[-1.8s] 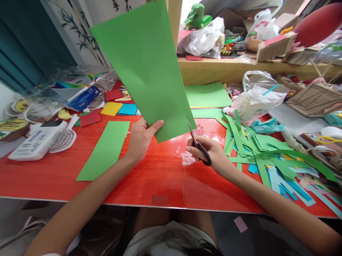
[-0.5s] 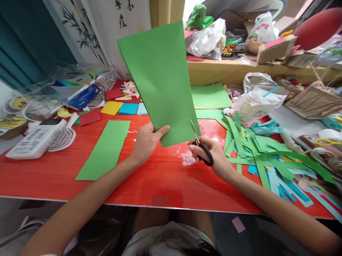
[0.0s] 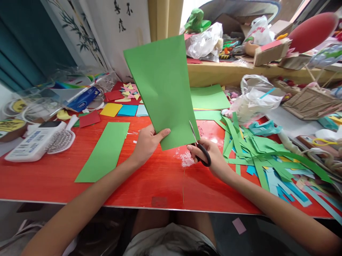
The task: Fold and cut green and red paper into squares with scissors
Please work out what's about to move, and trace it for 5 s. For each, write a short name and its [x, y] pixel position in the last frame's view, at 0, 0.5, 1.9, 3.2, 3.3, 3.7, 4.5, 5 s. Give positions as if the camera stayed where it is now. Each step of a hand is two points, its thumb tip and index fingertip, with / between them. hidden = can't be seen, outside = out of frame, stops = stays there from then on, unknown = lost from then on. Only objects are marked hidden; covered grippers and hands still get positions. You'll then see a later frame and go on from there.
black-handled scissors: [198, 145] [199, 145] [201, 143] [202, 142] [201, 142] [203, 141] stops
creased green paper sheet: [165, 92] [166, 94] [174, 103] [177, 109] [177, 109] [177, 112] [179, 117] [180, 117]
left hand: [170, 129]/[169, 128] [172, 130]/[170, 131] [176, 134]/[173, 134] [178, 137]/[176, 136] [179, 138]/[176, 136] [179, 139]/[177, 138] [182, 142]/[180, 140] [182, 143]/[181, 141]
right hand: [186, 149]/[192, 151] [187, 146]/[194, 152] [190, 142]/[197, 151] [190, 142]/[196, 150] [190, 143]/[195, 150] [191, 141]/[192, 148] [190, 140]/[202, 150] [191, 140]/[204, 148]

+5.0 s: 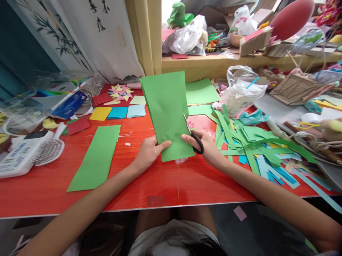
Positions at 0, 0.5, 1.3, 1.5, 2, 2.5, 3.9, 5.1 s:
black-handled scissors: [192, 134] [192, 134] [195, 137] [212, 117] [205, 119] [196, 128] [190, 139] [188, 140]
creased green paper sheet: [168, 115] [169, 118] [157, 112] [158, 113] [177, 137] [175, 150] [169, 142] [169, 142]
narrow green paper strip: hidden hidden [185, 124] [188, 130] [196, 143] [196, 165] hidden hidden
left hand: [172, 141]/[172, 139] [173, 143]/[172, 142] [166, 135]/[166, 133] [164, 133]/[164, 132] [175, 153]/[176, 150] [174, 146]/[176, 142] [167, 136]/[167, 131] [168, 136]/[168, 130]
right hand: [180, 137]/[194, 143] [181, 136]/[190, 142] [186, 140]/[192, 145] [205, 120]/[199, 123] [194, 126]/[196, 112] [187, 136]/[186, 115] [179, 142]/[188, 151] [177, 143]/[183, 150]

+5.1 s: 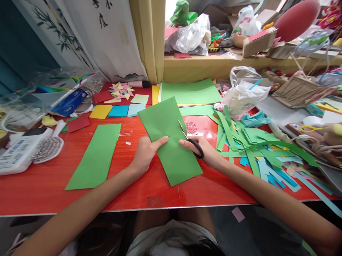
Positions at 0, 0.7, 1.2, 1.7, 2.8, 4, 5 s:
black-handled scissors: [190, 141] [189, 142] [193, 142] [192, 141] [199, 137] [193, 133] [268, 107]
creased green paper sheet: [170, 142] [171, 143] [174, 147] [175, 148] [179, 156] [163, 142] [163, 144]
narrow green paper strip: hidden hidden hidden hidden [200, 169] [194, 159] hidden
left hand: [169, 137]/[170, 131] [170, 137]/[170, 133] [172, 139]/[171, 134] [173, 141]/[172, 136] [178, 148]/[179, 143] [162, 135]/[160, 134] [163, 137]/[163, 135]
right hand: [179, 144]/[185, 151] [178, 144]/[184, 151] [179, 142]/[182, 150] [180, 142]/[184, 150] [182, 137]/[192, 146] [189, 139]/[189, 128] [262, 109]/[267, 98]

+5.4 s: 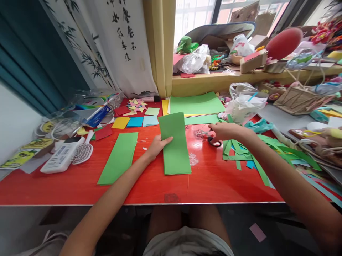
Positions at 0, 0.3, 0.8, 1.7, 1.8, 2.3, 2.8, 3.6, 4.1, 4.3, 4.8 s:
creased green paper sheet: [175, 144] [174, 148] [185, 152] [202, 162] [198, 160] [177, 147] [192, 170] [192, 185] [192, 198] [190, 199] [189, 198]
green paper rectangle: hidden hidden [180, 153] [163, 140] stops
green paper rectangle: hidden hidden [173, 152] [119, 156] stops
left hand: [173, 137]/[174, 137] [176, 140]/[175, 136] [174, 139]/[174, 137] [171, 143]/[174, 142] [169, 141]/[169, 144] [153, 121]/[160, 124] [176, 136]/[180, 138] [181, 154]/[183, 152] [183, 159]/[183, 160] [183, 158]/[184, 159] [184, 156]/[184, 158]
right hand: [212, 140]/[210, 132] [191, 135]/[188, 138] [190, 139]/[186, 141] [192, 138]/[196, 149] [194, 135]/[196, 144] [194, 151]/[189, 148] [197, 147]/[186, 145] [186, 151]/[183, 147] [185, 157]/[187, 159] [186, 158]/[186, 160] [187, 157]/[186, 161]

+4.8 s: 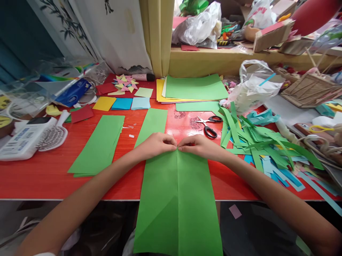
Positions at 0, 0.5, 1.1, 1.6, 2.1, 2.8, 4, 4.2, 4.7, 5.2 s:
creased green paper sheet: [178, 196] [179, 195] [180, 194] [180, 193] [181, 194] [185, 193] [190, 171] [191, 171] [196, 170] [197, 171]
left hand: [176, 148]/[176, 150] [178, 148]/[177, 150] [179, 148]/[178, 149] [179, 149]/[178, 151] [178, 149]/[177, 151] [177, 147]/[177, 149] [173, 145]/[176, 133] [177, 153]/[176, 135] [180, 154]/[175, 136] [182, 154]/[176, 135]
right hand: [179, 149]/[179, 154] [180, 149]/[179, 153] [180, 149]/[180, 153] [181, 149]/[181, 154] [181, 150]/[181, 153] [181, 148]/[179, 151] [179, 144]/[176, 129] [179, 141]/[177, 128] [179, 141]/[177, 127] unknown

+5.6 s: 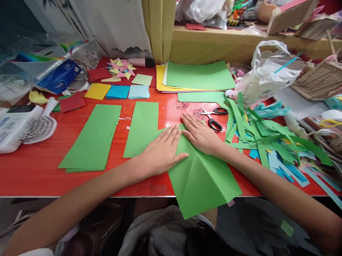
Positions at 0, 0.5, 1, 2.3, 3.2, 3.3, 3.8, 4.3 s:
creased green paper sheet: [199, 165] [190, 156] [191, 155] [186, 148] [188, 149] [187, 148] [184, 144] [185, 144]
left hand: [188, 154]/[180, 131] [179, 147]/[176, 126] [183, 146]/[176, 126] [183, 146]/[175, 124] [186, 145]/[173, 125] [187, 145]/[174, 125] [185, 145]/[174, 124] [188, 145]/[173, 124]

